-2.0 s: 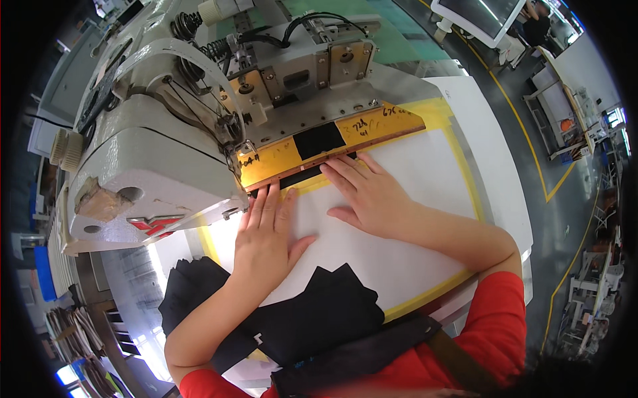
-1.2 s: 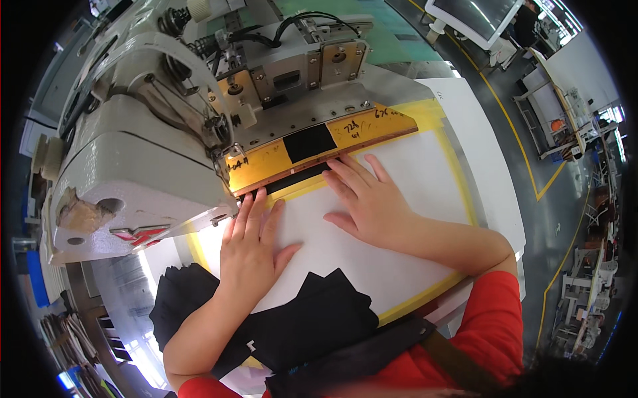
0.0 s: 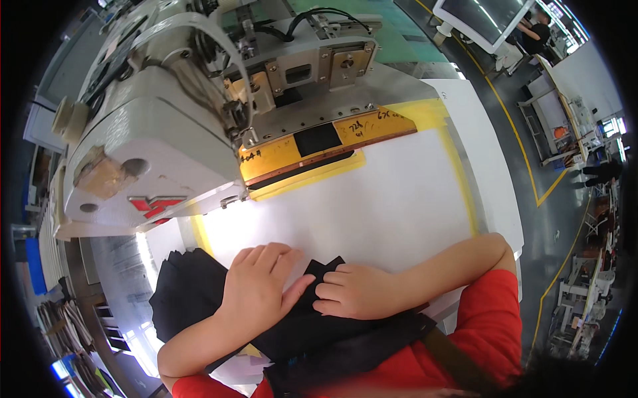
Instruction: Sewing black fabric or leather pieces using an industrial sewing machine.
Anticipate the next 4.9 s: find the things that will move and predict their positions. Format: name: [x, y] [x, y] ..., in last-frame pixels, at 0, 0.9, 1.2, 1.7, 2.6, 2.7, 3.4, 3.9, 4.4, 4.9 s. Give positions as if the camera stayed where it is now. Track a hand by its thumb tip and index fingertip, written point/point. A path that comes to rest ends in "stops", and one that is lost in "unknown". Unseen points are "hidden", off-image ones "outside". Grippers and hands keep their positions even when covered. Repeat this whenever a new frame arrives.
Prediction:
black fabric piece: [311, 303] [303, 224] [302, 219] [301, 218] [313, 211] [312, 210] [310, 210] [310, 211] [307, 214] [308, 208]
left hand: [304, 276]/[294, 247] [291, 235]/[288, 217] [294, 238]/[287, 212] [300, 237]/[280, 196] stops
right hand: [330, 315]/[324, 300] [294, 188]/[303, 182] [287, 180]/[308, 173] [290, 177]/[310, 171] [339, 158]/[363, 151] [342, 156]/[362, 145] [326, 214]/[321, 173] [342, 208]/[338, 165] [324, 220]/[310, 182] [333, 215]/[331, 172]

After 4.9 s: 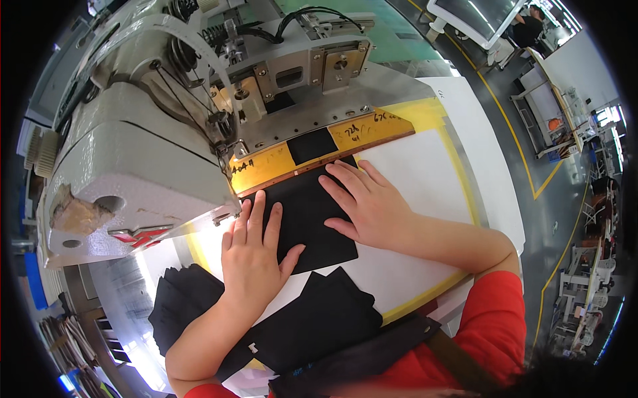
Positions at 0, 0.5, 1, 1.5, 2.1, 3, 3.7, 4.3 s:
left hand: [297, 247]/[276, 204] [302, 247]/[280, 205] [301, 247]/[278, 204] [301, 245]/[277, 203] [292, 248]/[273, 204] [295, 235]/[273, 202] [336, 226]/[322, 184] [337, 224]/[321, 183]
right hand: [330, 222]/[326, 178] [337, 221]/[328, 177] [336, 219]/[327, 175] [339, 218]/[325, 176] [335, 221]/[322, 178] [341, 217]/[330, 178] [361, 210]/[351, 173] [359, 209]/[348, 173]

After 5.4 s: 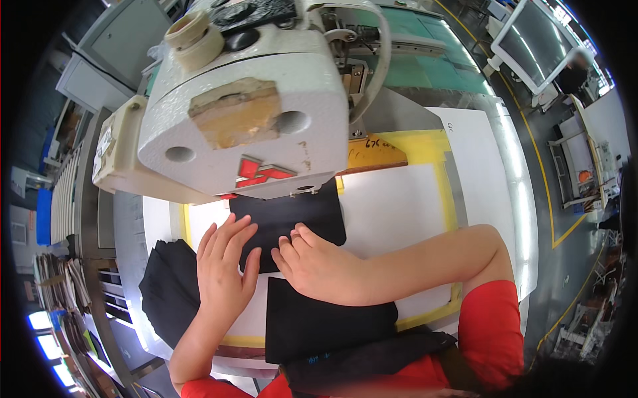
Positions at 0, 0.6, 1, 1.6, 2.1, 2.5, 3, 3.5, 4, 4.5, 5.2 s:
black fabric piece: [299, 163] [299, 163] [246, 218] [239, 222] [243, 222] [235, 221] [223, 226] [216, 230] [212, 231] [214, 229] [208, 234]
black fabric piece: [284, 223] [276, 214] [246, 273] [241, 275] [240, 275] [229, 269] [217, 276] [211, 272] [209, 267] [214, 269] [210, 276]
left hand: [253, 252]/[252, 228] [266, 292]/[281, 279] [245, 279]/[266, 273] [221, 267]/[243, 260] [202, 245]/[225, 239] [169, 256]/[181, 235] [166, 262]/[167, 235] [159, 265]/[158, 235] unknown
right hand: [296, 273]/[279, 248] [298, 248]/[279, 227] [271, 332]/[255, 311] [291, 255]/[298, 248] [292, 253]/[304, 254] [289, 246]/[291, 258] [287, 255]/[289, 272] [280, 262]/[282, 273] [284, 262]/[284, 272] [287, 262]/[292, 271] [281, 262]/[275, 266]

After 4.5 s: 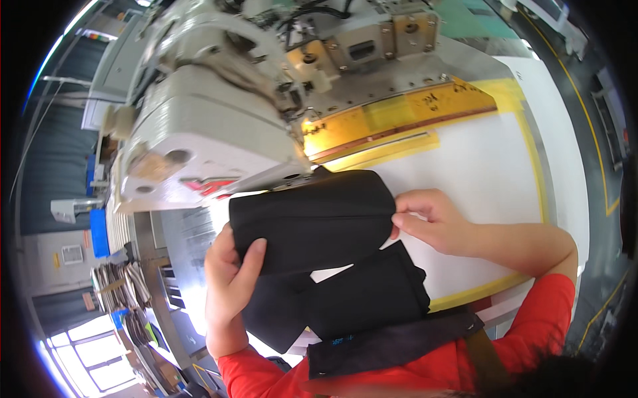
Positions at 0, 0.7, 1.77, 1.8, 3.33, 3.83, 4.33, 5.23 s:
black fabric piece: [312, 196] [304, 202] [314, 208] [314, 208] [323, 212] [320, 202] [319, 206] [364, 215]
black fabric piece: [314, 241] [308, 249] [315, 251] [316, 250] [326, 254] [319, 247] [319, 245] [379, 247]
left hand: [261, 242]/[258, 215] [254, 245]/[246, 208] [258, 246]/[249, 210] [259, 246]/[250, 211] [251, 242]/[269, 223] [242, 228]/[260, 210] [234, 236]/[251, 213] [348, 221]/[374, 185]
right hand: [393, 222]/[397, 233] [387, 223]/[379, 229] [380, 216]/[378, 231] [381, 215]/[378, 230] [395, 204]/[395, 221] [382, 232]/[381, 233] [381, 228]/[385, 237] [392, 220]/[383, 205]

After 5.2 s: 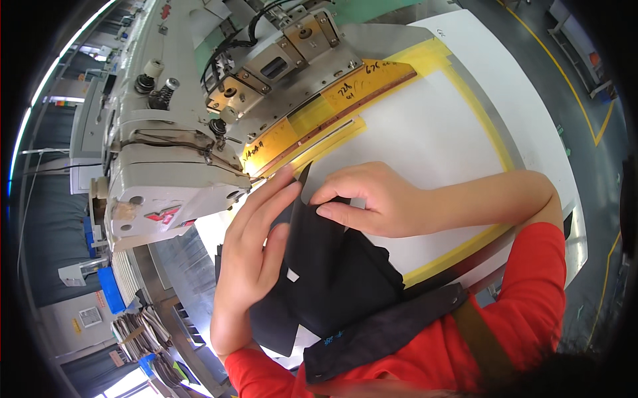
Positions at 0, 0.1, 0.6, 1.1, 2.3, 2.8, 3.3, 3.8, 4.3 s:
black fabric piece: [298, 214] [301, 229] [309, 243] [309, 230] hidden hidden hidden hidden hidden
black fabric piece: [319, 239] [326, 244] [346, 249] [350, 239] [545, 212] [538, 217] [550, 203] [596, 157] hidden
left hand: [284, 223]/[295, 186] [295, 219]/[307, 190] [306, 218]/[303, 211] [278, 220]/[275, 196] [311, 252]/[306, 228] [306, 252]/[303, 222] [300, 244]/[295, 213] [292, 240]/[284, 208] [295, 241]/[286, 211]
right hand: [324, 211]/[315, 200] [324, 216]/[313, 204] [334, 210]/[339, 204] [378, 235]/[380, 213] [546, 191]/[545, 197] [533, 188]/[532, 188] [567, 198]/[567, 194] [609, 168]/[611, 165] [507, 230]/[508, 227]

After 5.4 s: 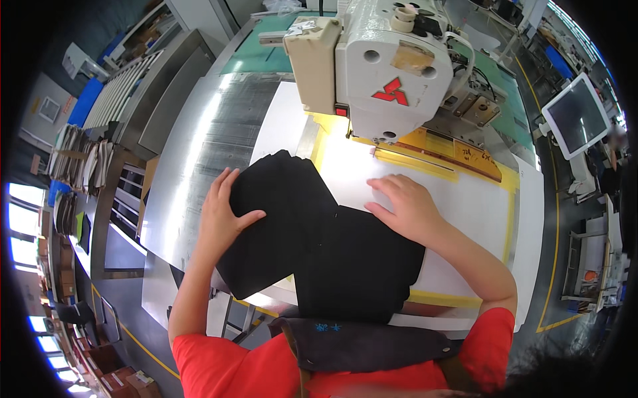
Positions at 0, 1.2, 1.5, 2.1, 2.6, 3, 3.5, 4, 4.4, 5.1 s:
stack of black fabric pieces: [271, 221] [208, 202] [210, 189] stops
black fabric piece: hidden [203, 204] [206, 197] [308, 184] [416, 157] [427, 152] stops
left hand: [262, 212]/[235, 170] [182, 205]/[173, 195] [168, 191]/[170, 179] [301, 152]/[295, 148] [338, 195]/[348, 182] [394, 205]/[406, 168] [393, 203]/[405, 170] [378, 201]/[388, 164] stops
right hand: [369, 206]/[369, 188] [374, 214]/[368, 210] [374, 213]/[368, 207] [354, 200]/[339, 193] [429, 185]/[425, 173] [411, 203]/[428, 169] [413, 202]/[431, 170] [408, 202]/[427, 171] [409, 203]/[430, 173] [411, 207]/[430, 176]

